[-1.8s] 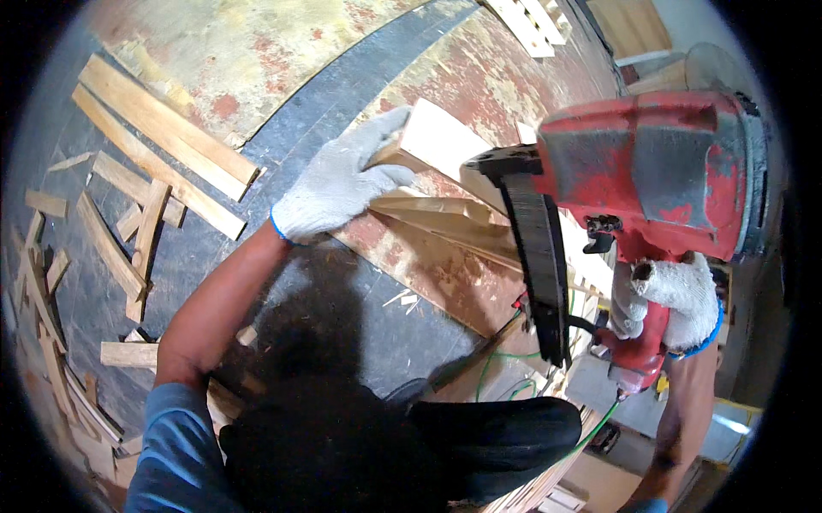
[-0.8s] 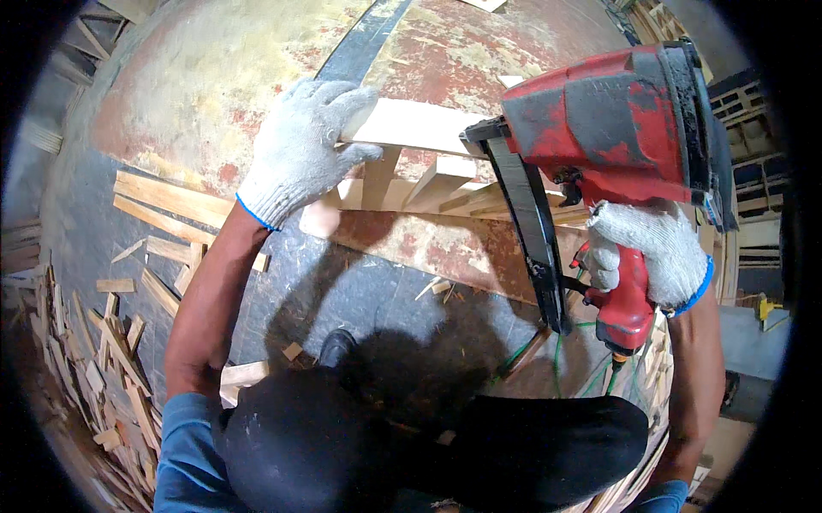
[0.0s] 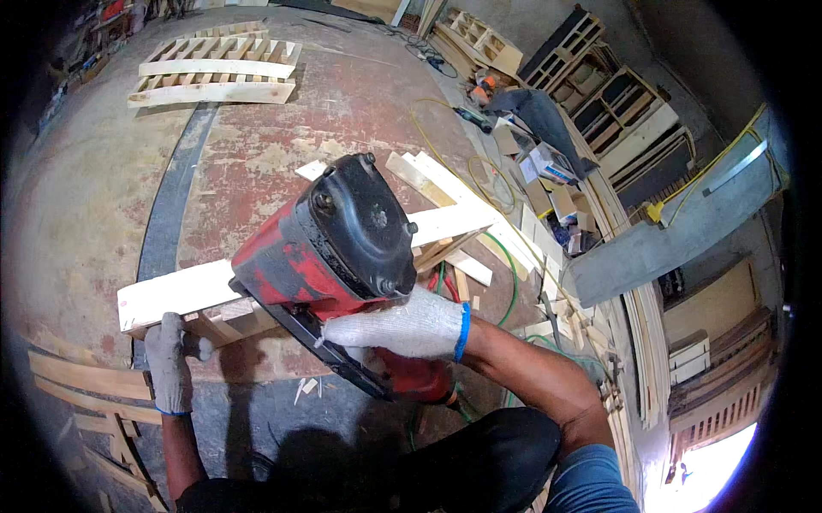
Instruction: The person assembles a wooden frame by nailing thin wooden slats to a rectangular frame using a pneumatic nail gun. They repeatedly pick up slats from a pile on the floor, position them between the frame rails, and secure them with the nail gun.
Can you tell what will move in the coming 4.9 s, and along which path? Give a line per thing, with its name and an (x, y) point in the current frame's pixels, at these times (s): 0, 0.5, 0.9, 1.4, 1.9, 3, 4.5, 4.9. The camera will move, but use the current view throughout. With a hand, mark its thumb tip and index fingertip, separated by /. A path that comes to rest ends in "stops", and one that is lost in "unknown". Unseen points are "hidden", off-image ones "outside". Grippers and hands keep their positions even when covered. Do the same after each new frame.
red pneumatic nail gun: (337, 269) (345, 274) (349, 273) (357, 267) (344, 234) (271, 225) (264, 206) (243, 200)
slatted wooden frame: (263, 292) (231, 305) (236, 303) (256, 295) (252, 291) (244, 295) (242, 300) (249, 293)
left hand: (169, 309)/(188, 327) (162, 357)/(123, 331) (199, 359)/(173, 335) (213, 320)/(208, 319) (209, 312)/(210, 309) (210, 308)/(210, 310) (218, 321)/(220, 312) (225, 323)/(221, 312)
right hand: (325, 330)/(334, 333) (352, 327)/(353, 343) (365, 318)/(384, 343) (379, 308)/(385, 319) (371, 292)/(373, 274) (299, 292)/(321, 282) (273, 256)/(324, 251) (257, 259)/(311, 267)

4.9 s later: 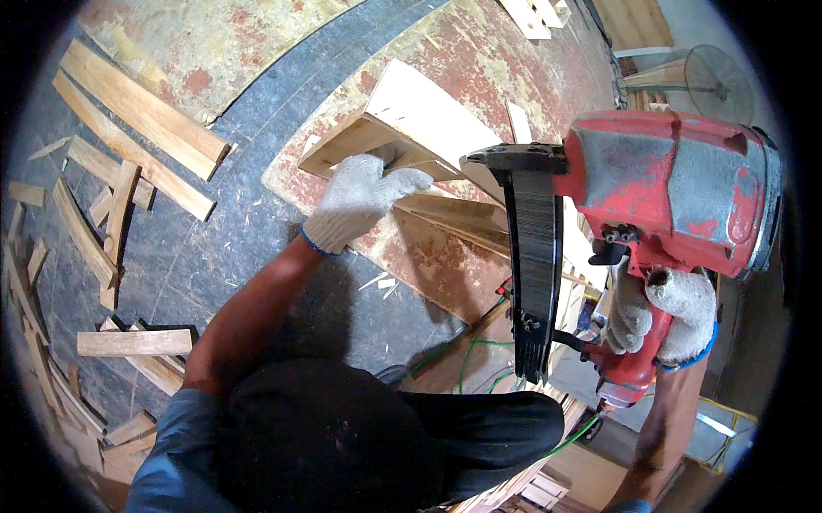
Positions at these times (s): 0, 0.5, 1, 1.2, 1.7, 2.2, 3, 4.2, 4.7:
red pneumatic nail gun: (646, 212) (628, 210) (627, 249) (619, 261) (617, 273) (615, 282) (599, 296) (514, 323) (553, 324)
slatted wooden frame: (469, 192) (457, 192) (482, 198) (475, 202) (490, 210) (480, 207) (475, 187) (488, 214) (490, 217)
left hand: (417, 194)/(406, 174) (418, 179)/(396, 165) (405, 169)/(391, 164) (402, 195)/(392, 158) (481, 205)/(507, 136) (477, 199)/(496, 129) (468, 154)/(489, 109) (506, 199)/(523, 162) (511, 208)/(520, 173)
right hand: (652, 282)/(632, 292) (628, 287)/(618, 297) (624, 292)/(618, 301) (613, 303)/(602, 312) (604, 301)/(590, 313) (610, 301)/(595, 328) (577, 326)/(562, 339) (490, 366)/(486, 374) (547, 367)/(535, 375)

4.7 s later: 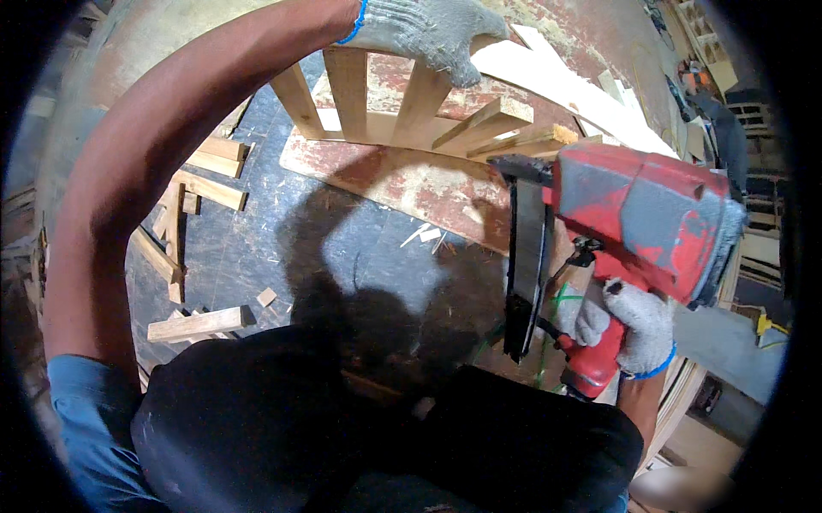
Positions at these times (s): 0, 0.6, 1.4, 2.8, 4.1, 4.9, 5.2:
red pneumatic nail gun: (614, 231) (665, 139) (669, 121) (640, 50) (665, 87) (686, 150) (689, 150)
slatted wooden frame: (488, 115) (481, 112) (478, 112) (472, 102) (472, 105) (505, 118) (503, 118)
left hand: (482, 85)/(490, 52) (495, 43)/(470, 47) (501, 48)/(486, 51) (482, 29)/(488, 28) (496, 4)/(475, 17) (500, 98)/(515, 34) (501, 103)/(520, 37)
right hand: (616, 299)/(605, 314) (682, 217)/(666, 224) (695, 214)/(671, 195) (696, 100)/(704, 179) (676, 135)/(680, 178) (683, 173)/(675, 207) (686, 174)/(677, 214)

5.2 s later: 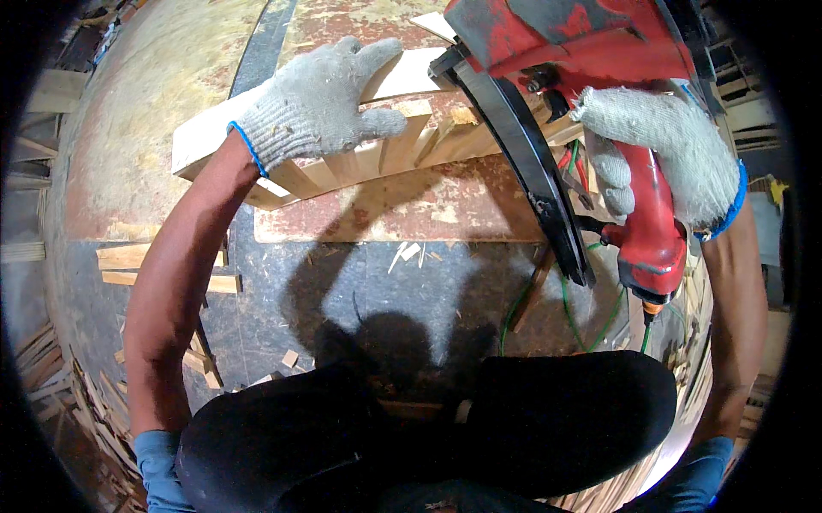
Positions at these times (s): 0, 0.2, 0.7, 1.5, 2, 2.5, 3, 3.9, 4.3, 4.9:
red pneumatic nail gun: (575, 67) (579, 69) (581, 79) (590, 97) (592, 98) (589, 100) (586, 98) (577, 70) (573, 60) (557, 183)
left hand: (395, 117)/(388, 45) (399, 118)/(388, 44) (381, 121)/(370, 70) (384, 104)/(383, 46) (402, 105)/(398, 38) (417, 104)/(415, 40) (423, 97)/(416, 47) (381, 62)/(348, 74) (384, 58)/(355, 74) (386, 40)/(354, 54)
right hand: (581, 95)/(597, 142) (583, 107)/(597, 148) (584, 120)/(580, 146) (588, 126)/(584, 156) (586, 128)/(585, 164) (591, 126)/(590, 169) (600, 133)/(595, 170) (613, 111)/(605, 141) (614, 114)/(598, 124) (536, 240)/(538, 264)

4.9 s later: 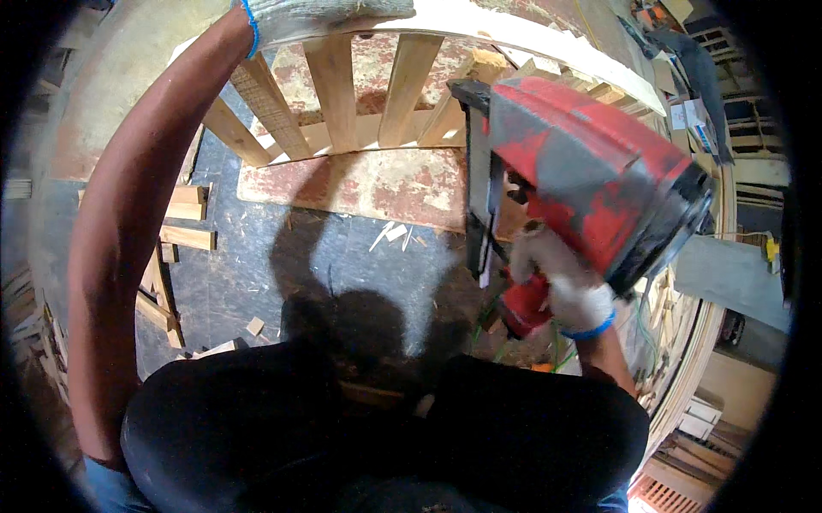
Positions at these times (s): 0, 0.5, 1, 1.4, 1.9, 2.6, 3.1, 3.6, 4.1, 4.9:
red pneumatic nail gun: (565, 186) (499, 176) (526, 178) (525, 177) (532, 171) (627, 78) (610, 52) (587, 15) outside (662, 123)
slatted wooden frame: (417, 83) (409, 82) (401, 80) (405, 88) (407, 95) (408, 92) (409, 93) (415, 94) (411, 95) (449, 101)
left hand: (412, 6)/(373, 17) (403, 12)/(363, 19) (421, 41)/(422, 5) (419, 53)/(421, 13) (418, 67)/(447, 17) (413, 6)/outside (418, 10)/outside (420, 8)/outside (418, 1)/outside (448, 92)/(447, 16)
right hand: (533, 241)/(530, 267) (465, 244)/(466, 260) (483, 232)/(480, 245) (490, 235)/(486, 244) (511, 220)/(511, 250) (647, 161)/(639, 180) (641, 115)/(649, 184) (625, 67)/(631, 99) (623, 34)/(641, 85) (656, 155)/(648, 164)

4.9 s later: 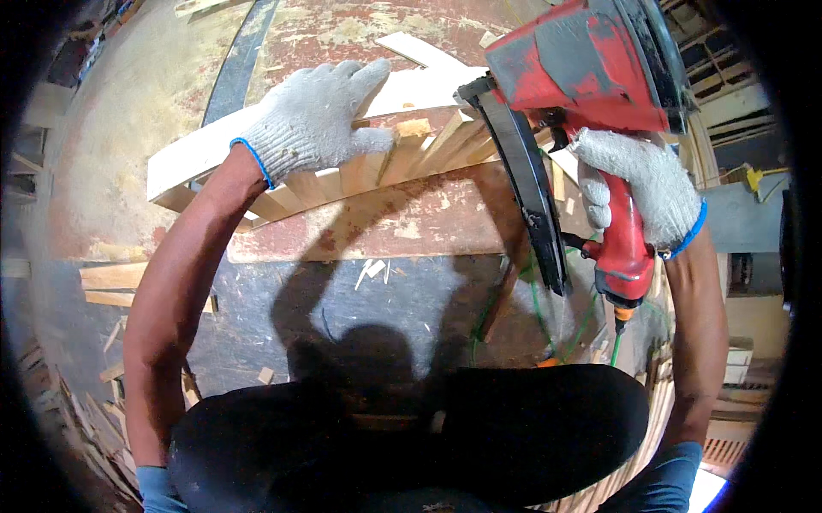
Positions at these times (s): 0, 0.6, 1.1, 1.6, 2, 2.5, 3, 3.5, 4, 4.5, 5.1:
red pneumatic nail gun: (578, 109) (583, 119) (585, 124) (488, 256) (448, 249) (462, 242) stops
slatted wooden frame: (392, 144) (402, 144) (408, 143) (425, 130) (427, 107) (408, 98) (391, 113) (391, 112) (409, 133) (410, 127) (408, 126)
left hand: (388, 136)/(375, 65) (400, 130)/(392, 62) (410, 125)/(396, 57) (394, 114)/(388, 51) (375, 96)/(368, 40) (391, 89)/(371, 35) (363, 89)/(391, 40) (360, 89)/(385, 38) (407, 134)/(413, 81) (388, 130)/(387, 87) (401, 132)/(409, 69)
right hand: (579, 141)/(577, 152) (590, 153)/(574, 146) (597, 155)/(579, 150) (494, 262)/(491, 270) (452, 264)/(462, 274) (377, 132)/(412, 124) (371, 133)/(395, 139) (377, 130)/(400, 142) (372, 157)/(399, 148) (369, 153)/(391, 146) (366, 151)/(383, 159)

